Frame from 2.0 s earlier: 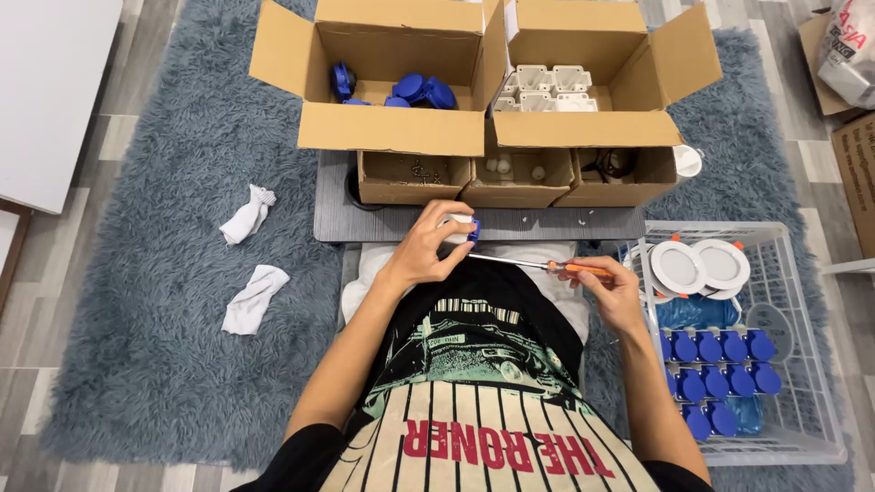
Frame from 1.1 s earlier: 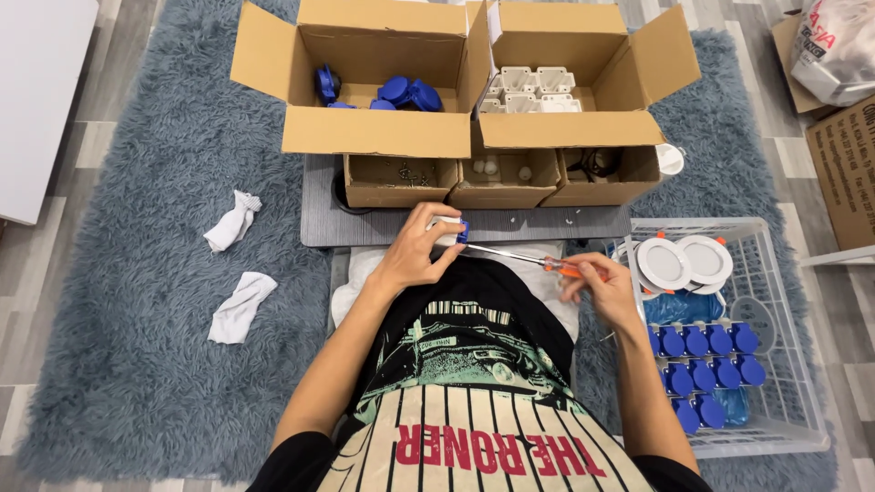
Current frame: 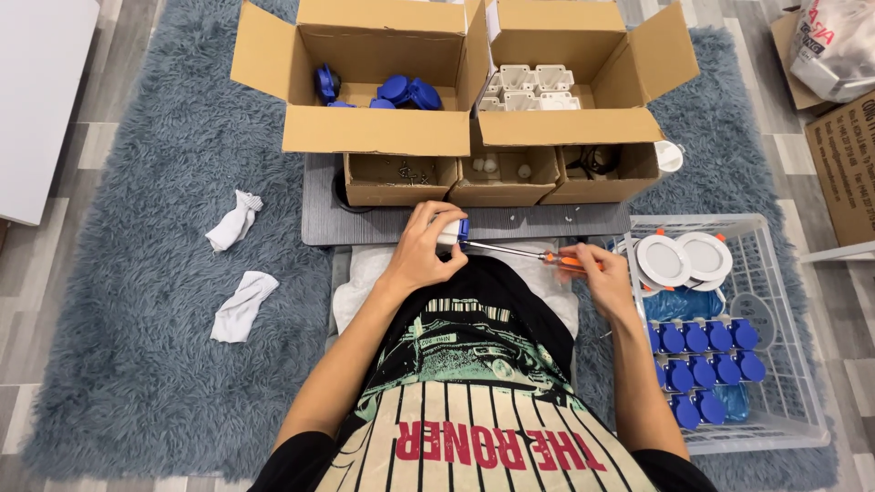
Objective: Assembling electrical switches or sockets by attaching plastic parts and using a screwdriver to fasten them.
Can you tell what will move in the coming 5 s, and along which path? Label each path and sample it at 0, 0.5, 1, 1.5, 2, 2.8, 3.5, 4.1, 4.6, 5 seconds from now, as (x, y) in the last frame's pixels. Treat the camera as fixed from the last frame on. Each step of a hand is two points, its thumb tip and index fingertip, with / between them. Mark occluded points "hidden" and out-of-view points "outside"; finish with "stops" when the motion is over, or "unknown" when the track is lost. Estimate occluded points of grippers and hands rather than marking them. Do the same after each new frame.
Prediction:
orange-handled screwdriver: (547, 257) (550, 256) (552, 257) (553, 258) (554, 255) (560, 252) (571, 247) (564, 242) (559, 250) (558, 251)
left hand: (454, 247)/(466, 216) (458, 247)/(466, 215) (459, 246)/(466, 215) (461, 244)/(466, 212) (462, 244)/(468, 209) (466, 238)/(468, 205) (409, 170)/(413, 159) (460, 245)/(466, 203) (452, 252)/(468, 227) (452, 254)/(464, 236)
right hand: (579, 245)/(563, 250) (571, 263)/(572, 254) (579, 244)/(569, 256) (573, 264)/(575, 255) (590, 243)/(568, 249) (580, 265)/(584, 254) (593, 261)/(596, 247) (601, 251)/(597, 238) (599, 248)/(590, 241) (596, 250)/(588, 244)

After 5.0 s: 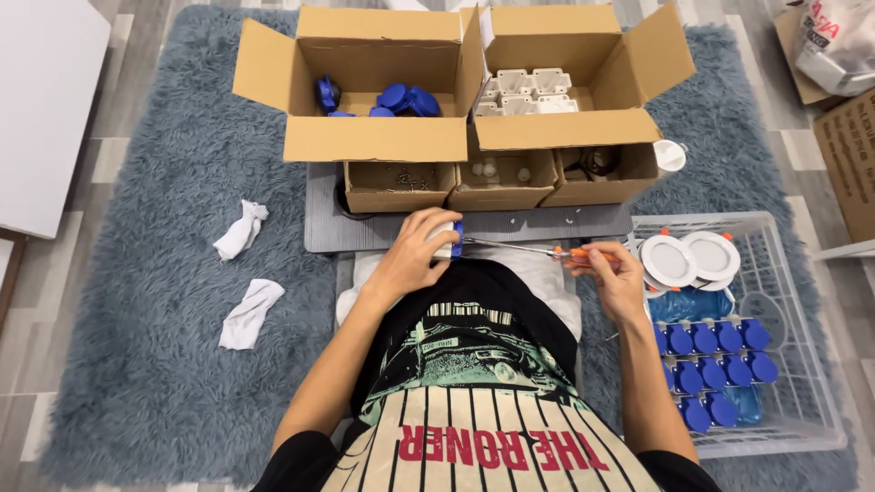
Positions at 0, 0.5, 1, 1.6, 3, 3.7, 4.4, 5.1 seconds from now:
left hand: (449, 258)/(460, 239) (459, 247)/(454, 243) (454, 249)/(459, 230) (451, 251)/(459, 232) (455, 251)/(461, 229) (456, 250)/(461, 229) (464, 245)/(462, 228) (409, 192)/(410, 194)
right hand: (593, 251)/(585, 245) (584, 251)/(575, 246) (566, 265)/(570, 249) (565, 256)/(566, 244) (564, 262)/(569, 245) (568, 253)/(572, 238) (584, 246)/(580, 245) (594, 246)/(587, 237)

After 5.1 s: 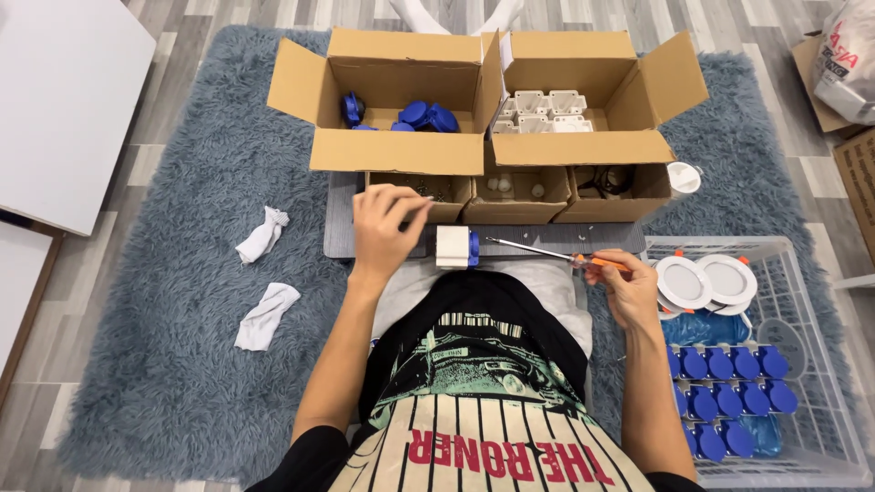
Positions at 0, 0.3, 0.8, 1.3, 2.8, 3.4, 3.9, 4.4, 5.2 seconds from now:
orange-handled screwdriver: (576, 258) (572, 254) (569, 253) (562, 259) (557, 266) (561, 268) (564, 268) (566, 267) (573, 262)
left hand: (425, 202)/(425, 204) (462, 245)/(459, 230) (474, 260)/(471, 222) (475, 259)/(471, 244) (465, 255)/(473, 246) (470, 255)/(473, 246) (480, 255)/(475, 248) (474, 253)/(475, 249) (426, 203)/(430, 189)
right hand: (605, 263)/(598, 253) (601, 264)/(598, 249) (611, 256)/(599, 247) (605, 258)/(594, 252) (575, 275)/(580, 255) (587, 258)/(578, 261) (593, 261)/(583, 261) (594, 260)/(584, 259) (603, 258)/(591, 255)

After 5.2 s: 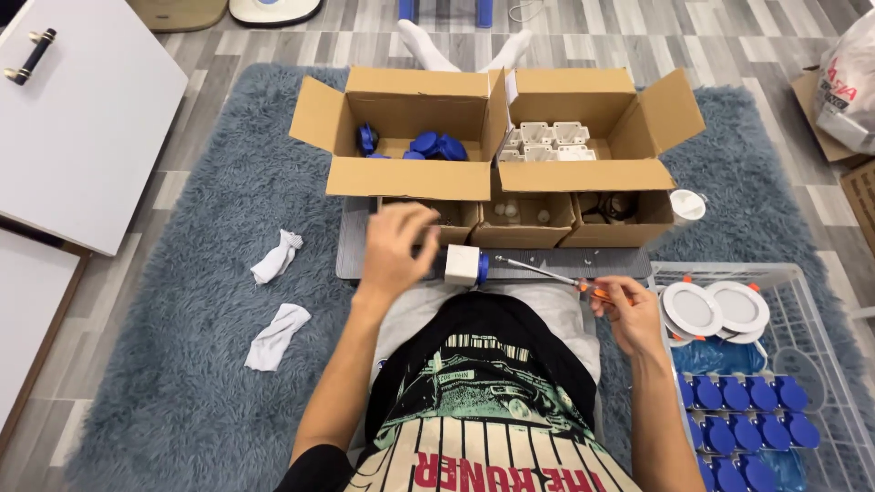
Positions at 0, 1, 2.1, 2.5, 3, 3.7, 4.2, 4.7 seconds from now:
orange-handled screwdriver: (581, 284) (573, 285) (564, 293) (565, 287) (566, 287) (573, 292) (531, 313) (494, 331)
left hand: (434, 227)/(437, 213) (480, 284)/(479, 264) (480, 275)/(481, 269) (476, 276)/(479, 270) (472, 280)/(478, 271) (479, 271)/(485, 267) (421, 215)/(419, 217) (470, 293)/(489, 264)
right hand: (610, 281)/(599, 277) (613, 281)/(602, 277) (596, 279)/(578, 277) (580, 298)/(586, 280) (581, 294)/(580, 282) (601, 286)/(591, 281) (558, 303)/(548, 299) (512, 340)/(507, 324)

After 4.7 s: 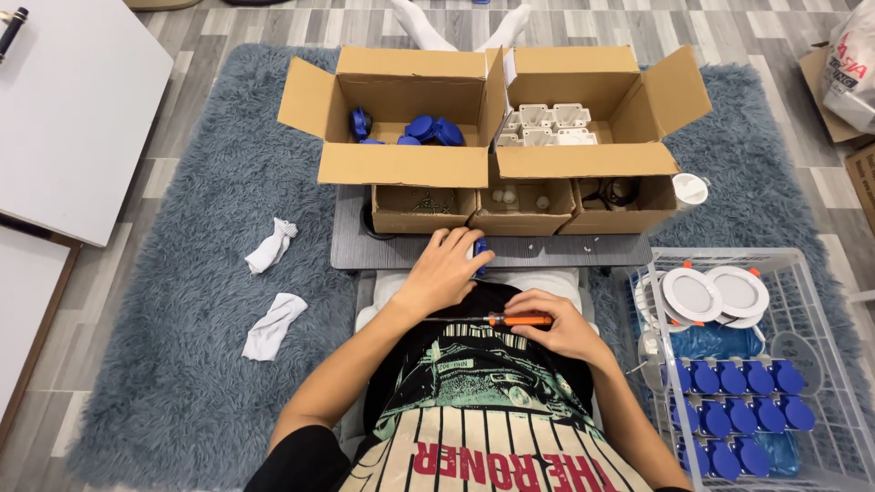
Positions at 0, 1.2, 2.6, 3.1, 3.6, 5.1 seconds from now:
orange-handled screwdriver: (494, 320) (499, 299) (499, 299) (499, 299) (499, 299) (499, 311)
blue-capped socket insert with black back: (481, 256) (506, 289) (334, 341) (347, 333) (349, 335) (356, 243)
left hand: (470, 282)/(489, 253) (520, 315)/(514, 286) (347, 331)/(332, 323) (359, 319)/(349, 313) (363, 332)/(357, 323) (339, 231)/(353, 223)
right hand: (512, 330)/(507, 314) (529, 270)/(524, 268) unknown

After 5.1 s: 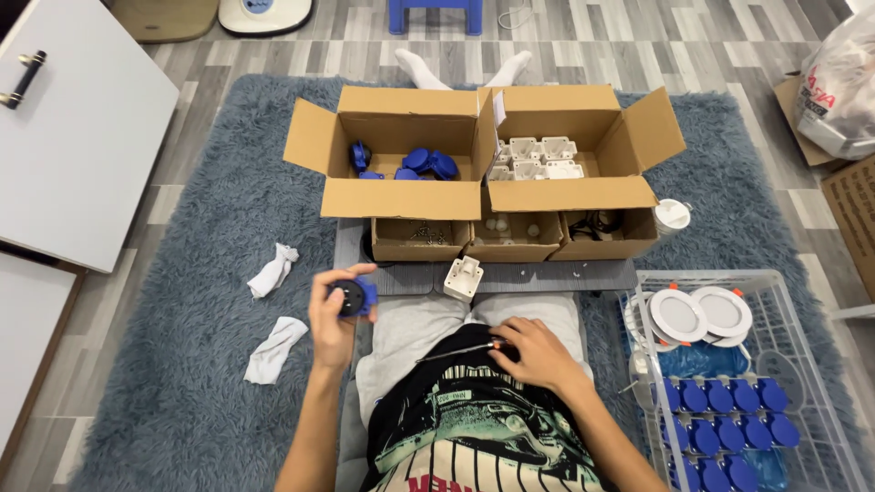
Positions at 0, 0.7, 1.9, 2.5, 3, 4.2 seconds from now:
orange-handled screwdriver: (492, 346) (501, 369) (486, 369) (477, 371) (484, 362) (461, 370)
blue-capped socket insert with black back: (353, 297) (395, 324) (395, 327) (388, 322) (394, 316) (377, 311)
left hand: (336, 286)/(349, 276) (402, 313)/(406, 314) (410, 312)/(410, 317) (401, 306)/(401, 312) (412, 307)/(407, 311) (397, 299)/(394, 306)
right hand: (494, 352)/(492, 334) (513, 384)/(500, 359) (495, 385)/(483, 368) (483, 382)/(471, 378) (487, 378)/(483, 357) (472, 381)/(459, 388)

